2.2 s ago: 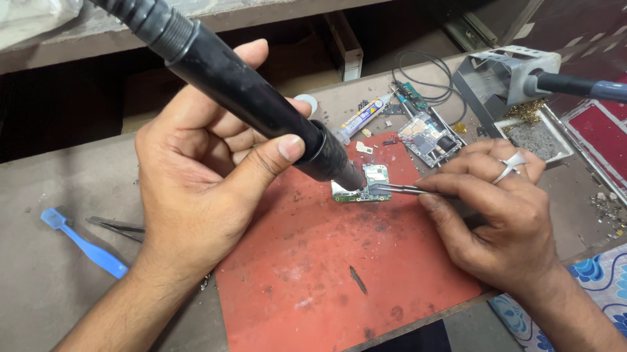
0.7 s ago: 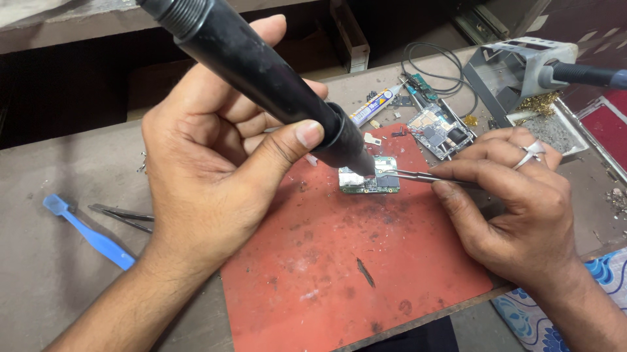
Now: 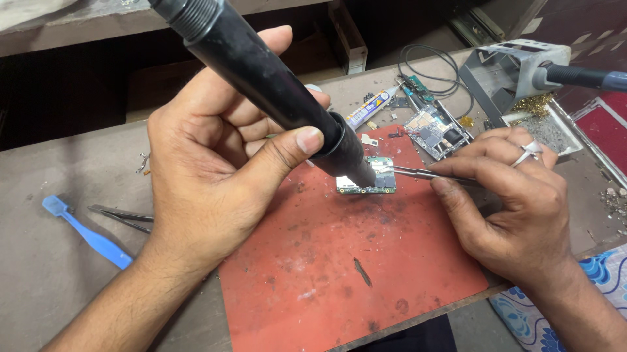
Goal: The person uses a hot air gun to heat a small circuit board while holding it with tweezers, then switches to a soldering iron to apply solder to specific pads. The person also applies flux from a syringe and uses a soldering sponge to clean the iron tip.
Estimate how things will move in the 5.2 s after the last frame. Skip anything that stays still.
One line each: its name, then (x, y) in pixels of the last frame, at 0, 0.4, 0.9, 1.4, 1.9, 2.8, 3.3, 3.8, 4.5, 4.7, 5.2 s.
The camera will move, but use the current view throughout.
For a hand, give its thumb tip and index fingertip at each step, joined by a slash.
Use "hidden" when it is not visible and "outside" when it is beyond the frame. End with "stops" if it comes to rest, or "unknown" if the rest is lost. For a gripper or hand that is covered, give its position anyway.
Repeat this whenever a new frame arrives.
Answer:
curved metal tweezers: (427, 175) (430, 175) (429, 175) (429, 175) (424, 184) (420, 190) stops
right hand: (440, 182)/(441, 172) (442, 183)/(443, 170) (440, 183)/(442, 172) (441, 183)/(443, 170) (436, 191)/(440, 185) (431, 198)/(431, 192) stops

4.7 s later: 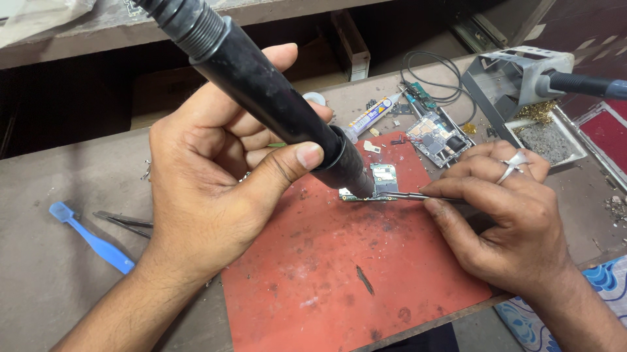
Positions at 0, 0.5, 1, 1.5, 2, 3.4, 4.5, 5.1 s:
black hot air gun: (276, 100) (277, 100) (276, 100) (269, 95) (233, 80) (252, 77) (261, 85) (249, 76)
curved metal tweezers: (422, 197) (422, 196) (421, 197) (427, 191) (447, 172) (443, 176) stops
left hand: (316, 149)/(286, 50) (313, 148)/(286, 49) (314, 149)/(287, 50) (303, 139)/(280, 46) (278, 113)/(230, 26) (288, 117)/(240, 12) (295, 122)/(255, 22) (291, 114)/(247, 18)
right hand: (433, 205)/(433, 197) (433, 204)/(433, 196) (432, 206)/(433, 197) (437, 197)/(440, 191) (455, 176)/(456, 172) (449, 182)/(453, 175) stops

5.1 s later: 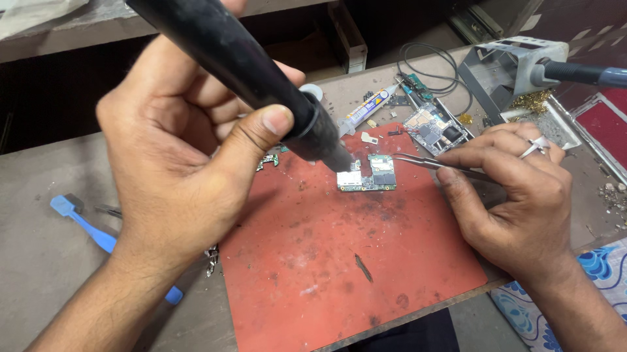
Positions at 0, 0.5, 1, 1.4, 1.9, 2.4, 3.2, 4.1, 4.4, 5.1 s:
black hot air gun: (241, 65) (250, 70) (266, 92) (251, 77) (203, 59) (179, 47) (192, 63) (246, 71) (249, 73) (256, 86)
curved metal tweezers: (439, 166) (438, 166) (440, 164) (440, 162) (441, 162) (452, 154) (452, 153) (457, 153) (449, 156) (443, 164)
left hand: (285, 103)/(238, 5) (291, 109)/(251, 9) (302, 125)/(272, 56) (295, 110)/(255, 17) (263, 82)/outside (239, 79)/(175, 16) (245, 82)/(185, 27) (288, 115)/(230, 0) (284, 113)/(233, 7) (288, 126)/(257, 41)
right hand: (444, 172)/(449, 167) (443, 170)/(448, 165) (446, 170)/(451, 165) (446, 167)/(449, 162) (445, 166)/(450, 161) (459, 161)/(462, 154) (462, 158)/(466, 152) (463, 158)/(469, 153) (460, 162)/(464, 158) (451, 169)/(454, 162)

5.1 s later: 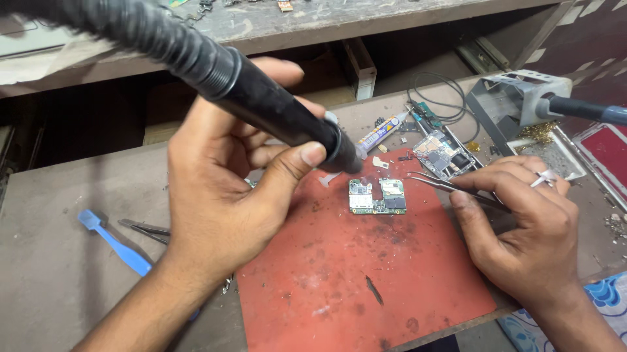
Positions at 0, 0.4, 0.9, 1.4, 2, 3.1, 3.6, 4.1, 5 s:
black hot air gun: (284, 115) (268, 95) (267, 112) (260, 184) (345, 144) hidden hidden hidden hidden
curved metal tweezers: (452, 188) (459, 178) (506, 154) (408, 249) hidden hidden hidden hidden hidden
left hand: (310, 151)/(288, 77) (307, 121)/(271, 46) (291, 136)/(254, 83) (294, 205)/(240, 160) outside/(369, 256) outside outside outside outside
right hand: (459, 192)/(462, 186) (465, 186)/(467, 178) (520, 162)/(522, 148) (373, 226)/(323, 231) (371, 119)/(381, 175) outside outside outside outside

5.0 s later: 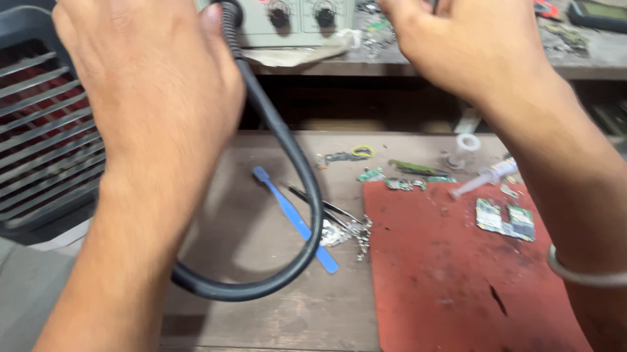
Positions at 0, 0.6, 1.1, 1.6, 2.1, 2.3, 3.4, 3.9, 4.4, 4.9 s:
left hand: (213, 22)/(191, 4) outside outside outside outside outside outside outside outside outside
right hand: outside/(422, 21) outside outside outside outside outside outside outside outside outside

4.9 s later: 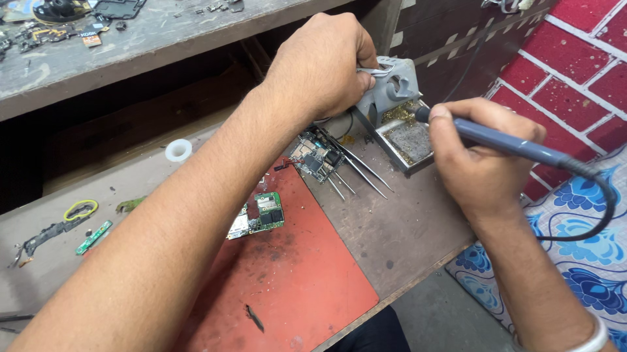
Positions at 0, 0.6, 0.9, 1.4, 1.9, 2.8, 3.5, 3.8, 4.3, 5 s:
curved metal tweezers: (366, 71) (367, 72) (368, 72) (312, 64) (169, 131) (120, 209) (169, 210) (167, 216) (176, 213) (191, 230)
blue soldering iron: (495, 139) (501, 140) (528, 136) (525, 159) (409, 186) (372, 206) (366, 219) (360, 220) (357, 223) (366, 229)
left hand: (372, 81)/(372, 69) (372, 83)/(372, 70) (372, 83)/(372, 70) (323, 72)/(330, 49) (165, 148)/(187, 136) (125, 210)/(130, 197) (152, 216)/(164, 213) (156, 225)/(156, 215) (168, 228)/(182, 204) (181, 239)/(192, 223)
right hand: (441, 103)/(438, 105) (441, 106)/(441, 109) (469, 110)/(457, 113) (490, 139)/(462, 152) (360, 171)/(340, 162) (333, 192)/(324, 178) (312, 211)/(304, 186) (307, 211)/(297, 194) (305, 212)/(296, 198) (310, 233)/(306, 216)

